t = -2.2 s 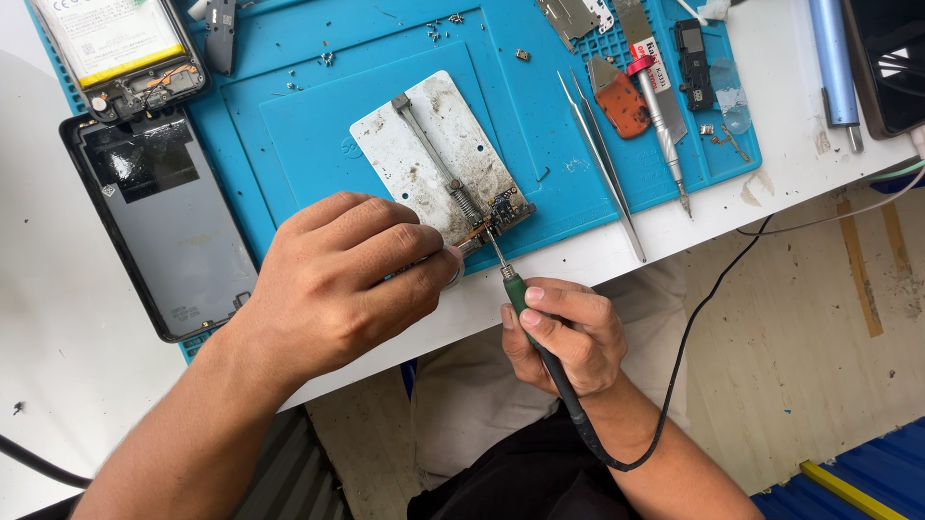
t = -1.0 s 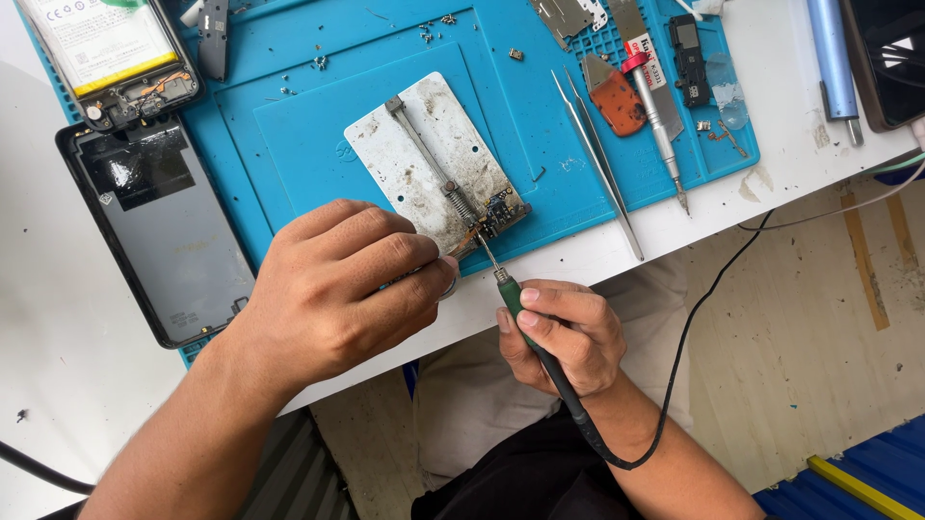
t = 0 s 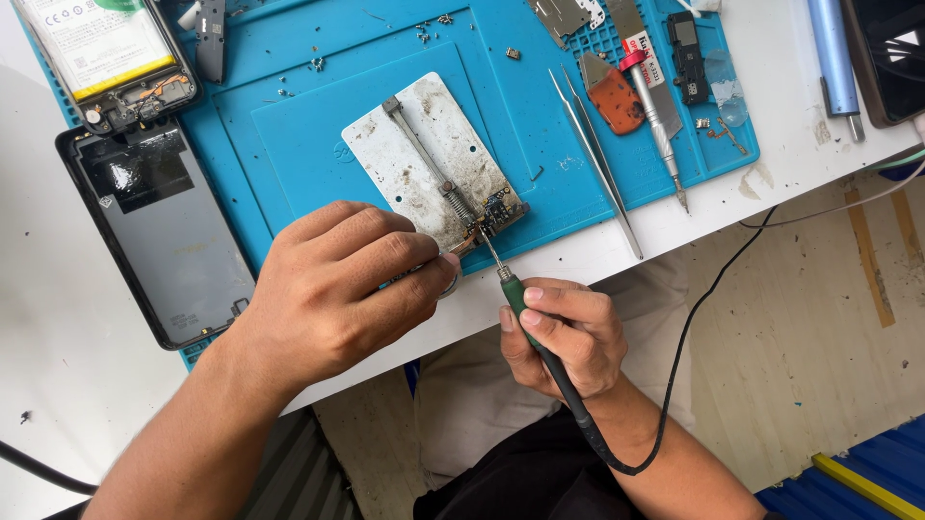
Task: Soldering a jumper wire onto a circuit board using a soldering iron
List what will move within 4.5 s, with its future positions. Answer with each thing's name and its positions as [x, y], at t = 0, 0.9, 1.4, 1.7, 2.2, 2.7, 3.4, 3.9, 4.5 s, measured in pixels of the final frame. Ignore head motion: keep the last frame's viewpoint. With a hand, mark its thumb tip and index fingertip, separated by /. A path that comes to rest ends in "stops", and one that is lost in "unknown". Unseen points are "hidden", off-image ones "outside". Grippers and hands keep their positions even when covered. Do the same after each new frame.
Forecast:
spool of copper desoldering wick: [447, 276] [442, 283] [442, 282] [421, 268] stops
left hand: [453, 263]/[444, 272] [443, 277]/[443, 276] [443, 277]/[439, 277] [417, 253]/[419, 260] [415, 250]/[418, 261] [416, 254]/[418, 261] [413, 250]/[420, 260] [414, 254]/[420, 264] [416, 259]/[422, 262]
right hand: [511, 317]/[530, 320] [507, 320]/[529, 318] [513, 327]/[541, 320] [515, 323]/[544, 316] [512, 320]/[541, 317] [511, 321]/[540, 317] [515, 316]/[546, 315] stops

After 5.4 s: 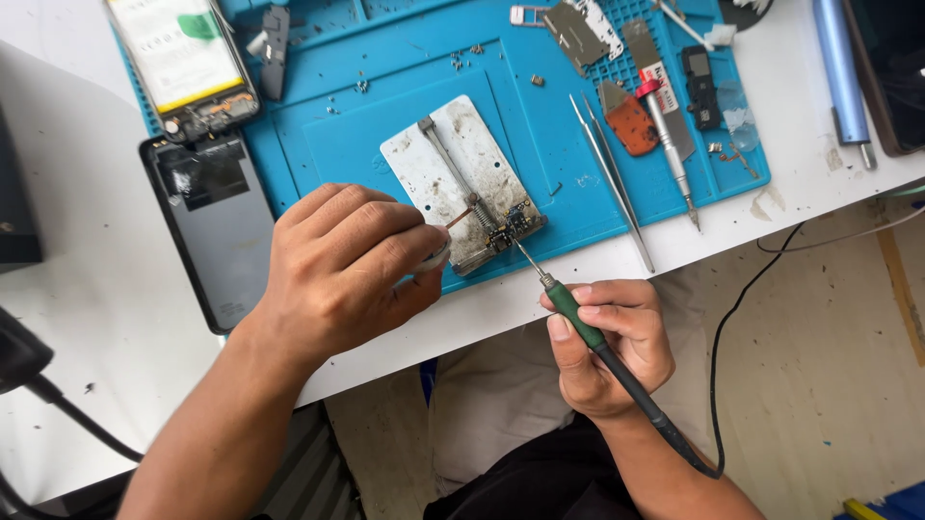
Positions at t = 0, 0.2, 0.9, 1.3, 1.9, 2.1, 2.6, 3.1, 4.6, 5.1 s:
green-handled soldering iron: [596, 342] [624, 345] [675, 382] [679, 399] [695, 361] [640, 364] [576, 338] stops
spool of copper desoldering wick: [428, 256] [422, 242] [412, 223] [413, 224] [383, 209] [379, 197] [369, 186] [378, 192] stops
left hand: [438, 234]/[439, 240] [441, 232]/[433, 225] [418, 223]/[439, 216] [421, 224]/[439, 216] [366, 213]/[403, 203] [370, 202]/[398, 188] [348, 185]/[381, 165] [354, 191]/[388, 176] [366, 187]/[395, 178] [366, 188]/[395, 179]
right hand: [562, 322]/[587, 317] [588, 322]/[617, 320] [655, 376]/[658, 354] [659, 389]/[670, 372] [679, 353]/[703, 342] [620, 357]/[636, 338] [547, 324]/[568, 310] stops

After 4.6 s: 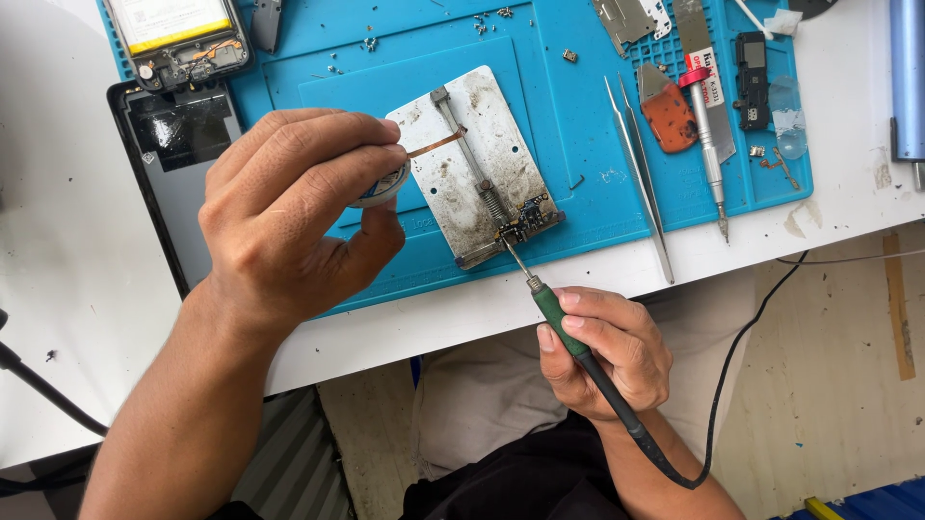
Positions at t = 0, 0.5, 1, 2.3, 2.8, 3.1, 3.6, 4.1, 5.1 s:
spool of copper desoldering wick: [379, 181] [380, 182] [381, 183] [379, 184] [377, 179] [378, 180] [377, 181] [372, 189] [427, 149]
left hand: [364, 167]/[399, 161] [363, 169]/[398, 162] [365, 170]/[399, 163] [362, 168]/[396, 164] [358, 173]/[396, 158] [361, 172]/[397, 162] [358, 175]/[391, 167] [359, 182]/[379, 174] [424, 154]/[426, 134]
right hand: [547, 336]/[572, 324] [550, 336]/[577, 324] [544, 332]/[572, 321] [547, 328]/[572, 320] [548, 328]/[573, 320] [548, 329]/[573, 321] [546, 331]/[570, 322] [554, 324]/[583, 314] [554, 312]/[592, 303]

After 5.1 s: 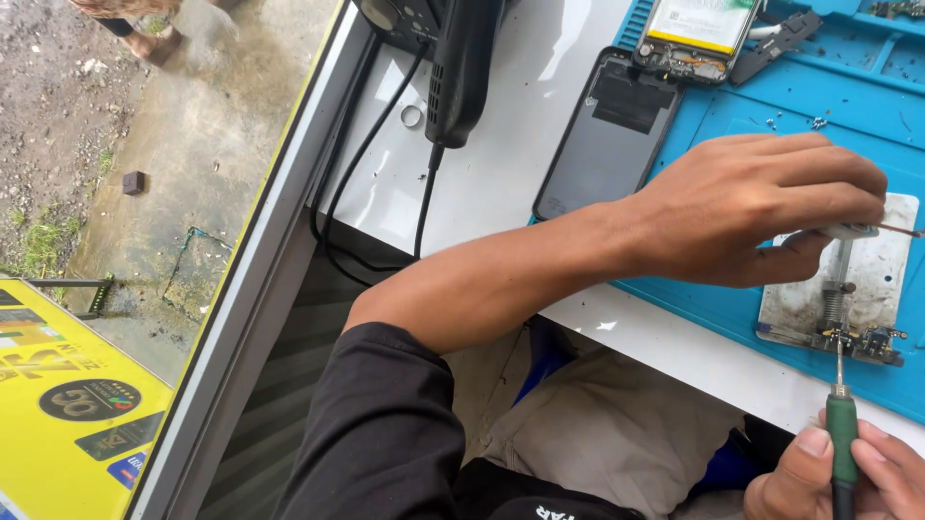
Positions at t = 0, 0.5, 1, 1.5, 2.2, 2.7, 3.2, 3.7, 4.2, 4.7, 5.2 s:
green-handled soldering iron: [844, 477] [840, 483] [845, 503] [844, 496] [842, 489] [838, 487] [841, 485] stops
left hand: [824, 229]/[877, 218] [822, 226]/[867, 227] [828, 224]/[867, 224] [823, 223]/[868, 229] [828, 228]/[877, 235] stops
right hand: [822, 430]/[868, 452] [822, 443]/[862, 463] [827, 467]/[861, 463] [827, 458]/[858, 459] [823, 450]/[857, 452] [819, 450]/[856, 453] [820, 445]/[858, 449] [822, 446]/[860, 451] [824, 447]/[863, 452] [832, 451]/[866, 452] [825, 447]/[863, 451]

